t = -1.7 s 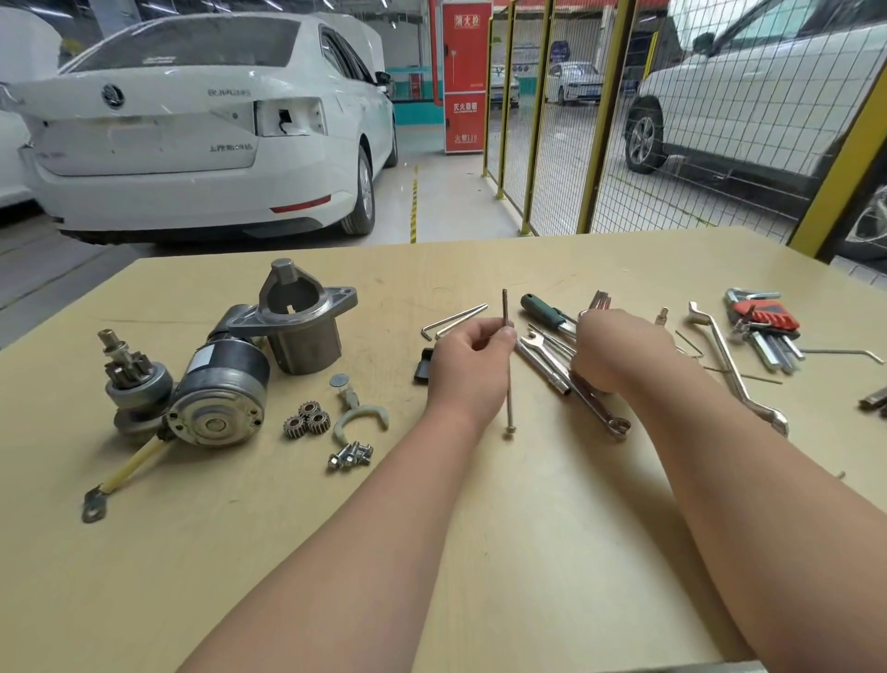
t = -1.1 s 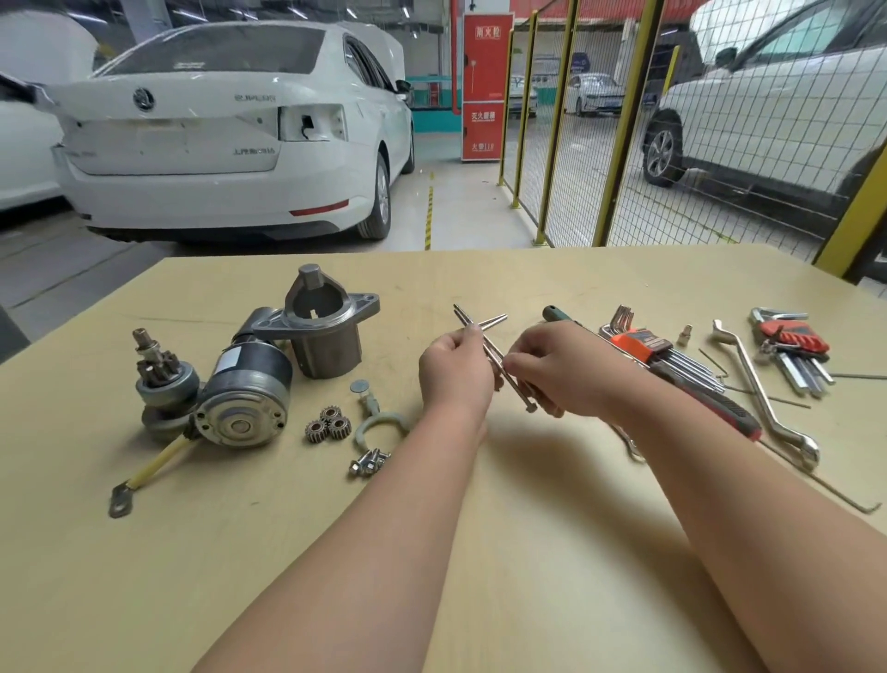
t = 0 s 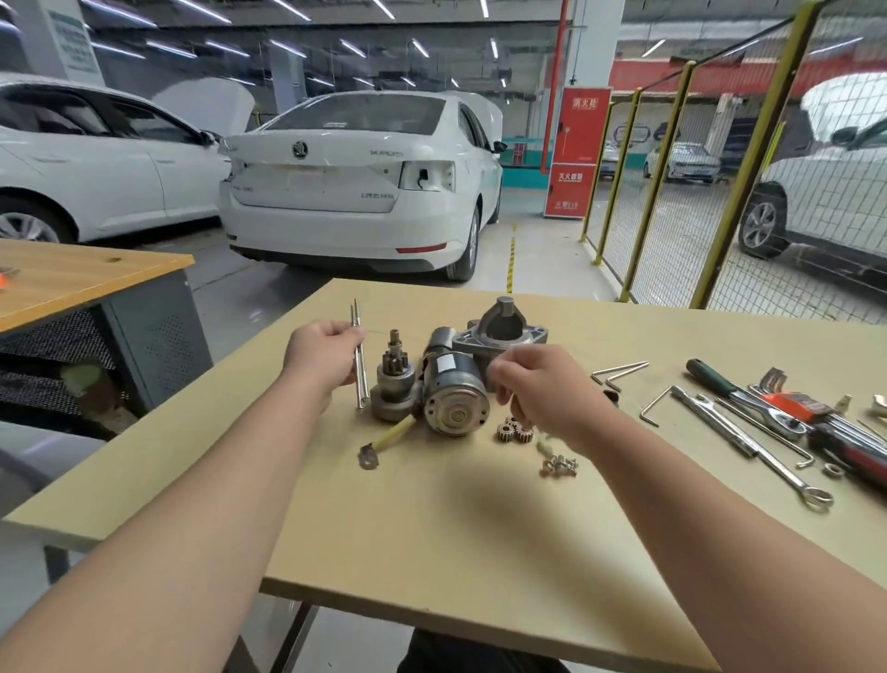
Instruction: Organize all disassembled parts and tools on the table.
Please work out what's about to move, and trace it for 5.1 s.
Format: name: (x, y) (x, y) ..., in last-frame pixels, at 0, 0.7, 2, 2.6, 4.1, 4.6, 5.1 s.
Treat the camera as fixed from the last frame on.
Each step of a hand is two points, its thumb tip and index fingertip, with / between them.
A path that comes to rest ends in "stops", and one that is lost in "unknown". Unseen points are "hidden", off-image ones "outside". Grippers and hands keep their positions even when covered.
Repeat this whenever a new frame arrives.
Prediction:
long through bolt: (358, 357) (355, 294) (600, 406) (575, 445) stops
long through bolt: (362, 351) (357, 288) (602, 393) (594, 435) (568, 443) stops
black rubber block: (611, 397) hidden hidden hidden (535, 410) stops
pair of silver hex keys: (621, 372) (621, 372) (621, 372) (621, 372) (621, 372) (635, 368) (665, 403)
socket extension bar: (712, 422) (712, 422) (712, 422) (712, 422) (712, 422) (699, 395) (716, 411)
left hand: (361, 327)/(360, 327) (351, 265)/(356, 268) (591, 366)/(571, 347) (560, 450)/(549, 449) (523, 437)/(522, 437) (620, 371)/(611, 364) (646, 405)/(639, 407)
right hand: (496, 368)/(494, 393) (541, 377)/(537, 393) (588, 401)/(592, 414) (596, 429)/(608, 441) (545, 386)/(529, 386) (722, 404)/(705, 397) (711, 409)/(704, 403)

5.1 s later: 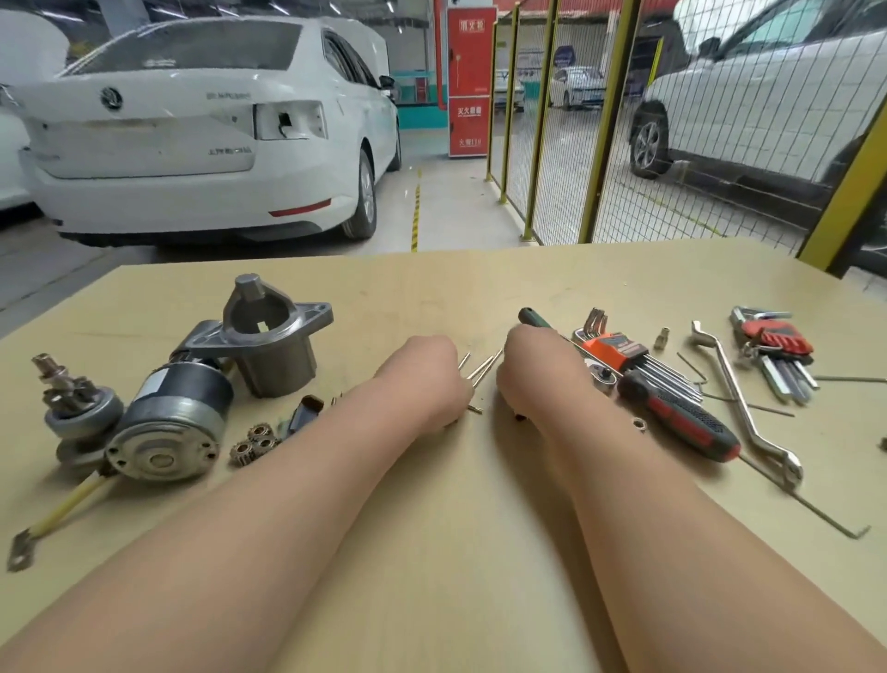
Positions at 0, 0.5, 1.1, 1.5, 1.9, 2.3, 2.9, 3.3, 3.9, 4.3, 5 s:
pair of silver hex keys: (475, 372) (503, 388) (538, 383) hidden hidden hidden hidden hidden hidden hidden hidden
socket extension bar: (522, 377) (536, 396) (555, 390) hidden hidden hidden hidden hidden hidden hidden hidden
combination wrench: (569, 418) (576, 413) (582, 414) (610, 421) (632, 448) stops
red and black screwdriver: (665, 409) (665, 409) (654, 375) (649, 385) (704, 407) (704, 407) (704, 407) (674, 419) (658, 414) stops
hex key set in green holder: hidden outside outside outside outside (878, 362) (792, 368) (771, 367) (806, 367) stops
hex key set in red holder: (773, 346) (773, 346) (773, 346) (773, 346) (773, 346) (773, 346) (725, 346) (713, 341) stops
offset ring wrench: (739, 400) (739, 400) (739, 400) (739, 400) (739, 400) (739, 400) (724, 394) (699, 397) stops
hex key set in orange holder: (619, 354) (619, 354) (619, 354) (619, 354) (619, 354) (619, 354) (619, 354) (620, 341) (627, 335) stops
green-handled ratchet: (541, 326) (541, 326) (541, 326) (541, 326) (594, 340) (564, 328) stops
long thin hex key: (805, 501) (805, 501) (805, 501) (805, 501) (805, 501) (805, 501) (805, 501) (805, 501) (802, 483) hidden hidden
left hand: (449, 380)/(445, 383) (498, 392)/(505, 385) (573, 408)/(548, 401) (598, 387)/(562, 346) (644, 387)/(617, 347) (640, 377)/(609, 338) (640, 367)/(606, 336) (653, 374)/(626, 334) (630, 386)/(602, 345) (626, 384)/(597, 344) (666, 365)/(659, 370)
right hand: (527, 369)/(518, 364) (582, 355)/(572, 356) (658, 359)/(674, 375) (647, 358)/(636, 351) (873, 390)/outside (858, 388)/(853, 350) (771, 395)/(751, 349) (765, 392)/(746, 352) (832, 494)/(880, 519) (747, 409)/(768, 420) (700, 382)/(747, 416)

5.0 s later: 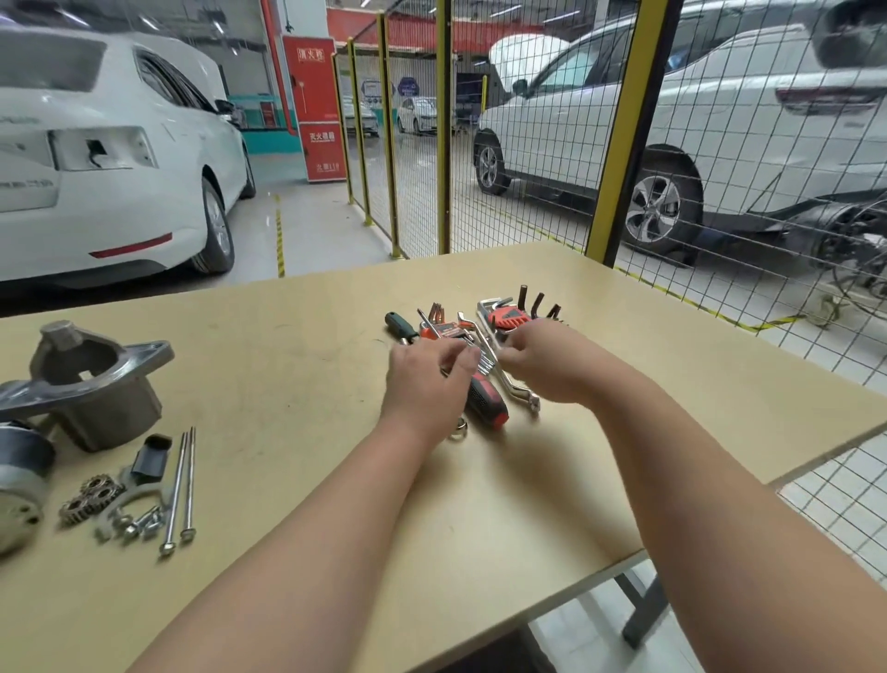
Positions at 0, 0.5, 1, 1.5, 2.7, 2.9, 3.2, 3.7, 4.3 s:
combination wrench: (459, 426) (459, 426) (459, 426) (459, 426) (426, 416) (441, 416) stops
red and black screwdriver: (480, 391) (480, 391) hidden hidden (461, 395) stops
hex key set in green holder: (542, 314) (542, 314) (542, 314) (542, 314) (532, 316) (505, 324) (501, 317) stops
hex key set in red holder: (507, 321) (507, 321) (507, 321) (507, 321) (504, 325) (483, 325) stops
left hand: (469, 345)/(471, 350) (412, 342)/(412, 367) (384, 356)/(378, 377) (382, 355)/(379, 373) (432, 336)/(398, 324) (451, 337)/(420, 323) (443, 339)/(418, 323) (439, 341)/(426, 329) (438, 338)/(422, 323)
right hand: (497, 353)/(526, 371) (478, 324)/(484, 344) (402, 354)/(412, 364) (402, 352)/(386, 362) (521, 310)/(537, 312) (496, 312)/(504, 319) (495, 327)/(475, 318) (497, 343)/(481, 341) (523, 348)/(517, 346)

